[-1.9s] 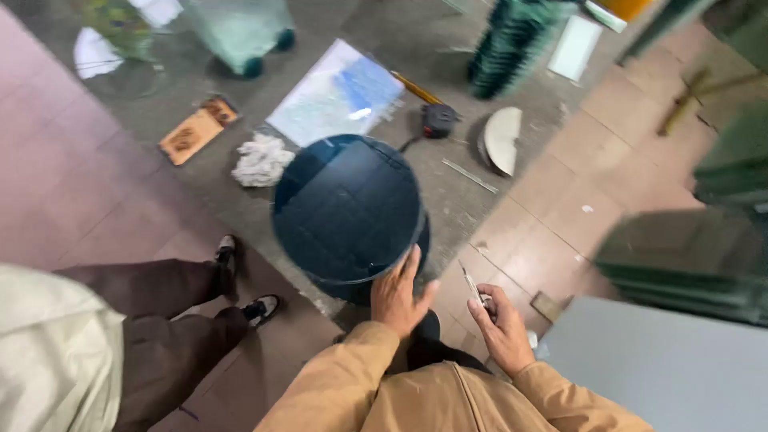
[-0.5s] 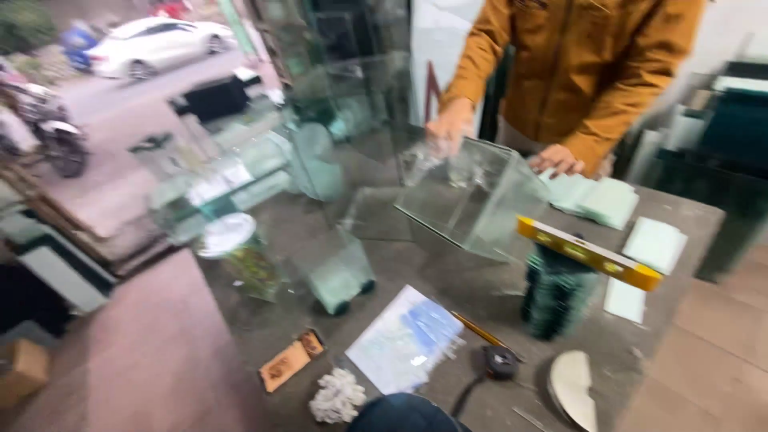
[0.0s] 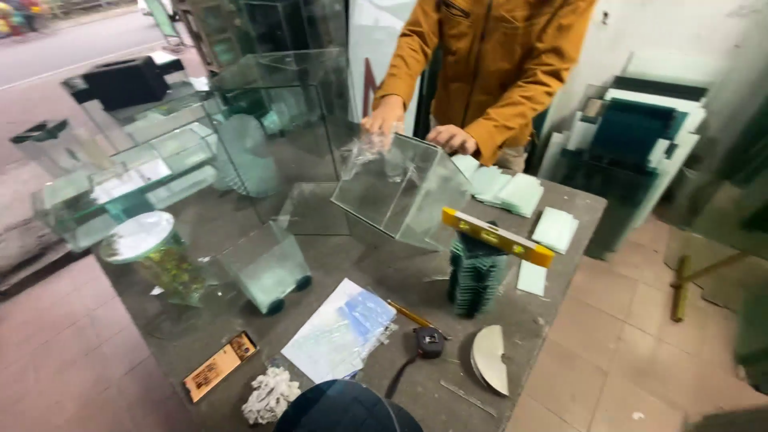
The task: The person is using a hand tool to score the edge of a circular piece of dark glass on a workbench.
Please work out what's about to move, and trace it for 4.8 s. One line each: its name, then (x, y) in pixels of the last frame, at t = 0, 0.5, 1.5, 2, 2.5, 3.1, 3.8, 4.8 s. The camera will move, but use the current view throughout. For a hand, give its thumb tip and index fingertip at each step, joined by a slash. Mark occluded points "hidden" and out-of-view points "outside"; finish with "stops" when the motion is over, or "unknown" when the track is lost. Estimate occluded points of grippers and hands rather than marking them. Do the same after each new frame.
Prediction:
dark round glass stand: (346, 410) (346, 410) (346, 410) outside outside outside outside outside

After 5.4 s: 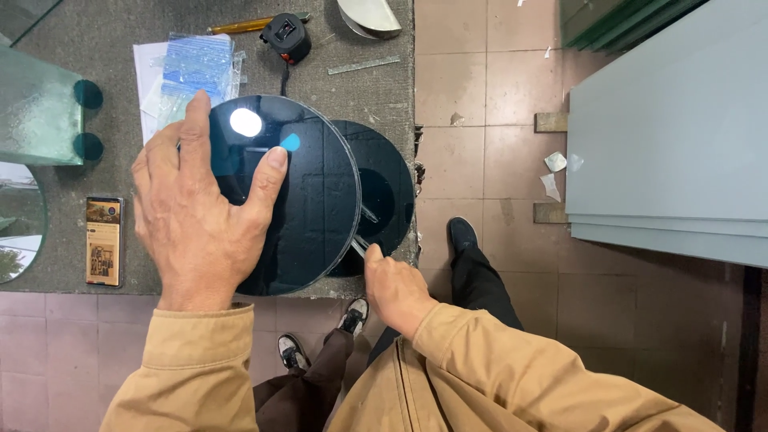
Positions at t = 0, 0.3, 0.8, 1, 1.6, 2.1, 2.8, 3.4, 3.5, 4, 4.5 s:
metal utility knife: (362, 247) (372, 258) (361, 242) (361, 242) (374, 256) (361, 244) (381, 261) (370, 233) (371, 233) (379, 249) (362, 241)
right hand: (390, 279)/(377, 272) (399, 288)/(389, 283) (387, 276)/(374, 268) (386, 272)/(373, 266) (393, 283)/(393, 282) (378, 263)/(373, 263) (383, 279)/(398, 279) (369, 237)/(385, 246) (369, 239)/(385, 246) (386, 261)/(399, 266) (382, 270)/(371, 257)

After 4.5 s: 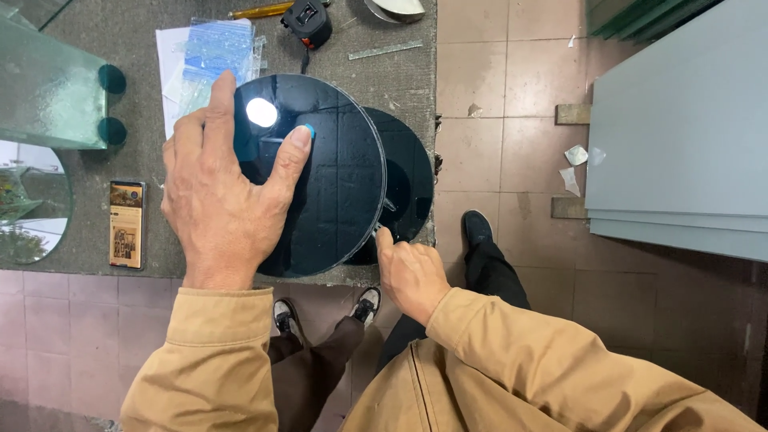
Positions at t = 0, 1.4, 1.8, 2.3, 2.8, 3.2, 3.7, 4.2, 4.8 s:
metal utility knife: (379, 230) (375, 232) (388, 239) (376, 233) (394, 248) (394, 240) (393, 229) (400, 242) (385, 232)
right hand: (399, 261)/(388, 247) (399, 256)/(389, 257) (408, 267)/(405, 261) (400, 255)/(390, 256) (403, 259)/(415, 259) (398, 245)/(418, 251) (389, 231)/(406, 238) (406, 252)/(423, 257) (405, 259)/(395, 254)

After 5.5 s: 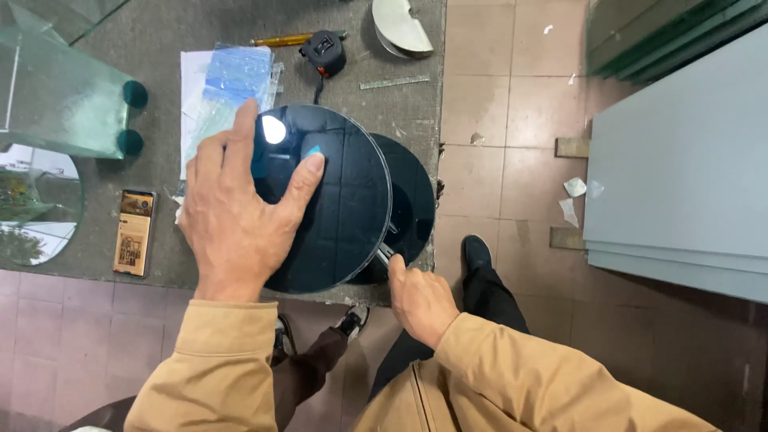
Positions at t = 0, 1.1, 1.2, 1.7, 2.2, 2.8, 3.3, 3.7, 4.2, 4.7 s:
right hand: (408, 287)/(401, 276) (400, 277)/(393, 276) (404, 284)/(396, 283) (401, 280)/(392, 275) (412, 296)/(406, 290) (401, 275)/(391, 273) (404, 285)/(412, 286) (393, 249)/(406, 258) (391, 253)/(405, 262) (412, 283)/(413, 279)

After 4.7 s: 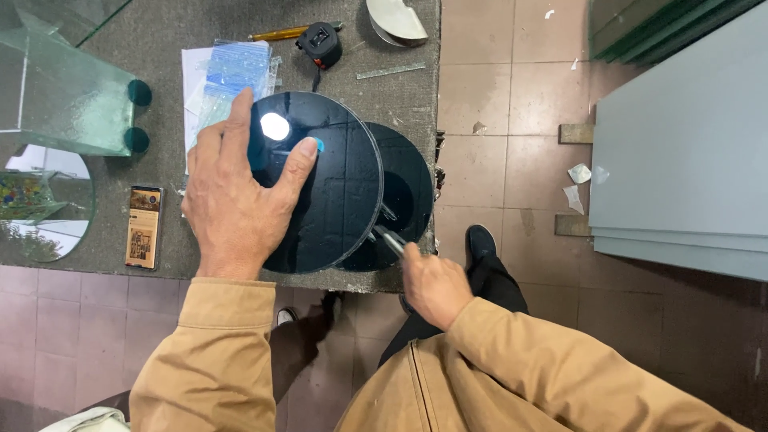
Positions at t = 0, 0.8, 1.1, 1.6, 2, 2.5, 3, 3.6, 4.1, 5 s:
metal utility knife: (395, 244) (387, 243) (378, 237) (380, 235) (379, 237) (377, 242) (387, 234) (390, 239) (379, 236) (385, 248)
right hand: (411, 267)/(412, 264) (413, 277)/(404, 271) (401, 264)/(393, 261) (402, 260)/(393, 256) (401, 265)/(391, 262) (403, 275)/(395, 268) (395, 243)/(412, 255) (396, 247)/(410, 249) (399, 260)/(395, 261) (413, 285)/(405, 280)

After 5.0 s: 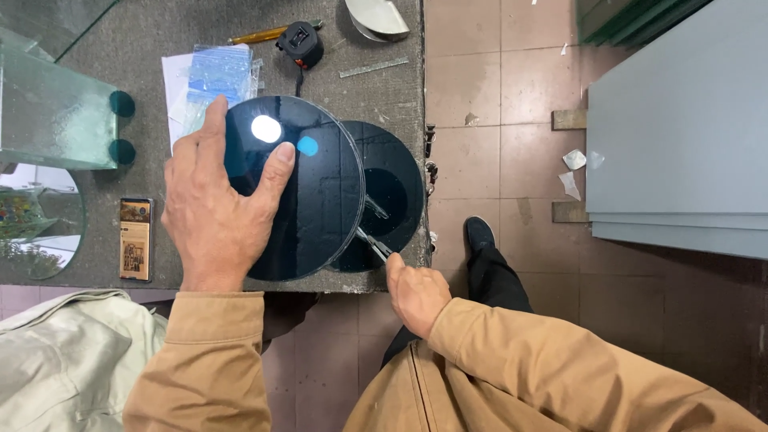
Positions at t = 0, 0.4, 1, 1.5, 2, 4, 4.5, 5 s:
metal utility knife: (379, 248) (381, 250) (373, 234) (379, 238) (394, 250) (233, 39) (470, 180) (376, 242)
left hand: (286, 151)/(220, 99) (286, 152)/(221, 100) (287, 152)/(222, 100) (287, 152)/(220, 102) (257, 154)/(186, 111) unknown
right hand: (409, 284)/(400, 280) (409, 280)/(403, 280) (396, 257)/(394, 259) (389, 255)/(398, 258) (402, 262)/(413, 260) (250, 114)/(267, 81) (464, 228)/(468, 237) (388, 259)/(386, 250)

